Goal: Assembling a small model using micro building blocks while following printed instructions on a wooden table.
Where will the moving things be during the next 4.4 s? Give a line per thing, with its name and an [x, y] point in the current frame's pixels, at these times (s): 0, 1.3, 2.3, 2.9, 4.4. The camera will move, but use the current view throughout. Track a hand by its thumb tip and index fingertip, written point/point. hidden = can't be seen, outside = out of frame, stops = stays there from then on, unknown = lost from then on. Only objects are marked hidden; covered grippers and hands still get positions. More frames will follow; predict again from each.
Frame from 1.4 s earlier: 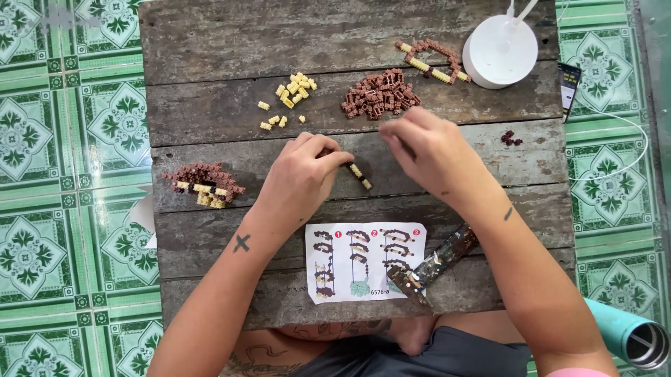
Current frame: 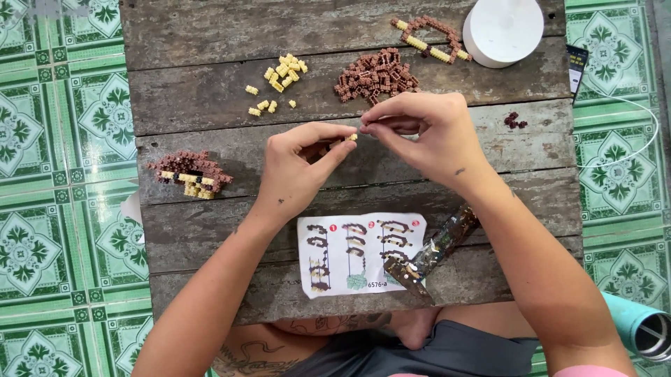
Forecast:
yellow and dark brown block strip: [344, 140] [352, 158] [362, 149] stops
small reddish-brown block: hidden [370, 121] [368, 145] [390, 139] [390, 139]
left hand: [352, 140]/[357, 126] [354, 148]/[356, 127] [358, 151]/[364, 144] [363, 170]/[369, 169] [354, 170]/[360, 146]
right hand: [373, 125]/[365, 117] [379, 123]/[371, 113] [381, 154]/[378, 146] [514, 118]/[513, 119] [378, 172]/[380, 173]

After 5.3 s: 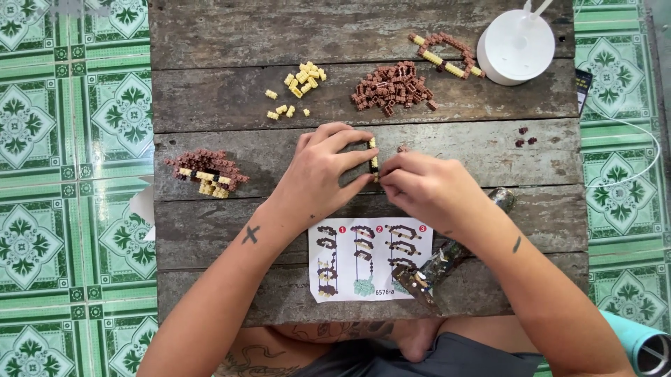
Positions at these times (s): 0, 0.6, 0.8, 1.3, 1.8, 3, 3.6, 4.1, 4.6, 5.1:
tiny dark brown block: hidden hidden [516, 132] [439, 135] [440, 128] [384, 147] [382, 144] hidden hidden hidden
left hand: [366, 177]/[374, 156] [383, 181]/[374, 154] [382, 178]/[373, 156] [377, 176]/[372, 156] [372, 176]/[374, 153] [376, 184]/[372, 159] stops
right hand: [387, 185]/[389, 186] [525, 116]/[527, 112] [523, 132]/[522, 132] [442, 139]/[447, 134] [449, 132]/[448, 126] [391, 150]/[393, 152] [388, 146]/[389, 150] [385, 147]/[389, 148] [387, 149]/[388, 149] [406, 147]/[402, 138]

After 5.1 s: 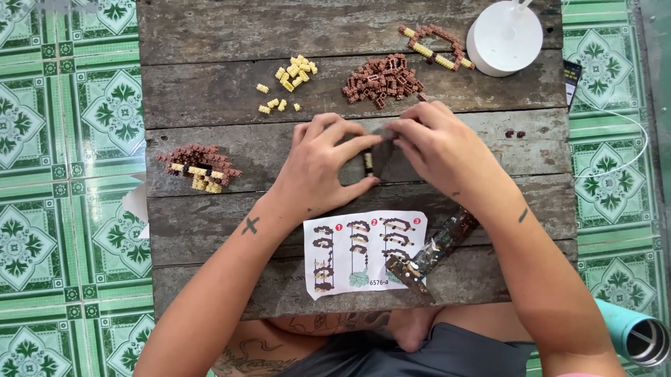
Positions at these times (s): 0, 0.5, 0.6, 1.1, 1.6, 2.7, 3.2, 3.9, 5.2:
yellow and dark brown block strip: [368, 161] [356, 170] [352, 169] [362, 158] [360, 151] [359, 154] [360, 150] [375, 179] [375, 177]
left hand: [372, 180]/[375, 144] [367, 178]/[357, 167] [367, 175]/[363, 160] [374, 164]/[377, 154] [372, 158]/[375, 140] [373, 158]/[372, 143] [368, 154]/[377, 132] [364, 158]/[362, 151] [362, 159]/[367, 158]
right hand: [400, 139]/[396, 130] [396, 142]/[389, 137] [398, 139]/[390, 137] [394, 136]/[387, 131] [389, 150]/[381, 138] [383, 153]/[378, 142] [385, 141]/[382, 134] [389, 116]/[390, 116] [397, 149]/[397, 149]

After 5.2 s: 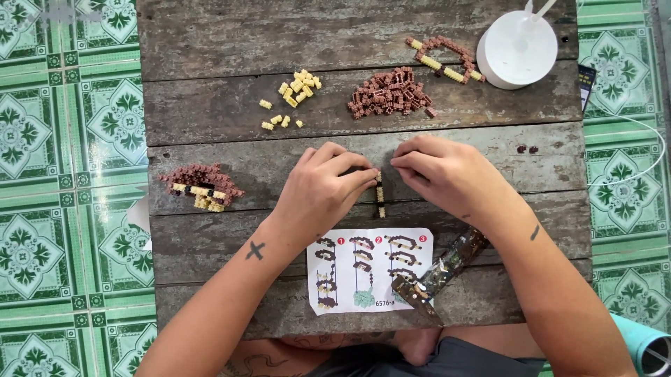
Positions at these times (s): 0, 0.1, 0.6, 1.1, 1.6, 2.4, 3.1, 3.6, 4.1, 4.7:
yellow and dark brown block strip: [380, 195] [380, 195] [380, 195] [382, 196] [386, 191] [393, 185] [378, 194] stops
right hand: [403, 165]/[403, 165] [403, 168]/[401, 167] [392, 171]/[393, 171] [393, 170]/[395, 174] [405, 121]/[397, 102] [404, 123]/[402, 121] [404, 166]/[398, 164] [393, 176]/[392, 175] stops

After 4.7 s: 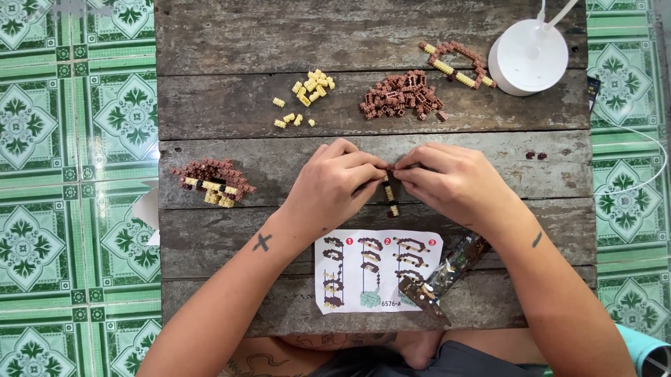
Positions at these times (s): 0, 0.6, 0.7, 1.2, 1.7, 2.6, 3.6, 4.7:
yellow and dark brown block strip: [389, 194] [395, 194] [398, 193] [404, 192] [405, 193] [396, 183] stops
right hand: [401, 179]/[403, 178] [420, 144]/[415, 137] [431, 122]/[424, 106] [421, 116]/[422, 111] [412, 154]/[411, 150] [402, 171]/[405, 170] stops

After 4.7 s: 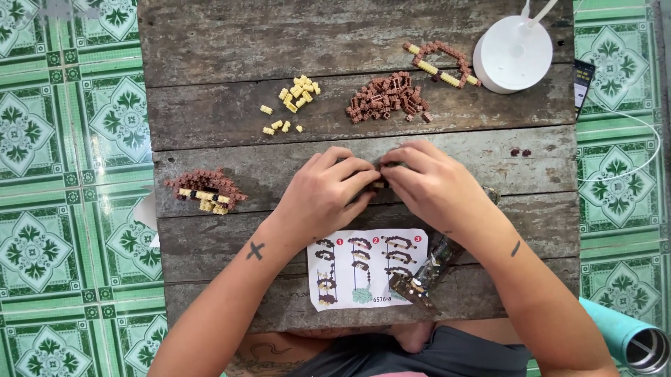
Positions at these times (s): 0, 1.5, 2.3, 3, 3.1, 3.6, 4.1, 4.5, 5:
yellow and dark brown block strip: [380, 185] [393, 187] [392, 187] [386, 186] [386, 187] [386, 185] [385, 185] [385, 185] [392, 187]
small reddish-brown block: hidden [404, 125] [393, 148] [383, 168] [383, 168] [383, 168] [385, 166] stops
right hand: [387, 174]/[388, 172] [408, 132]/[408, 131] [406, 158]/[402, 157] [394, 168]/[395, 170] [394, 169]/[395, 170] [395, 169]/[396, 169] [394, 168]/[396, 169] [393, 167]/[396, 170] [419, 152]/[408, 149]

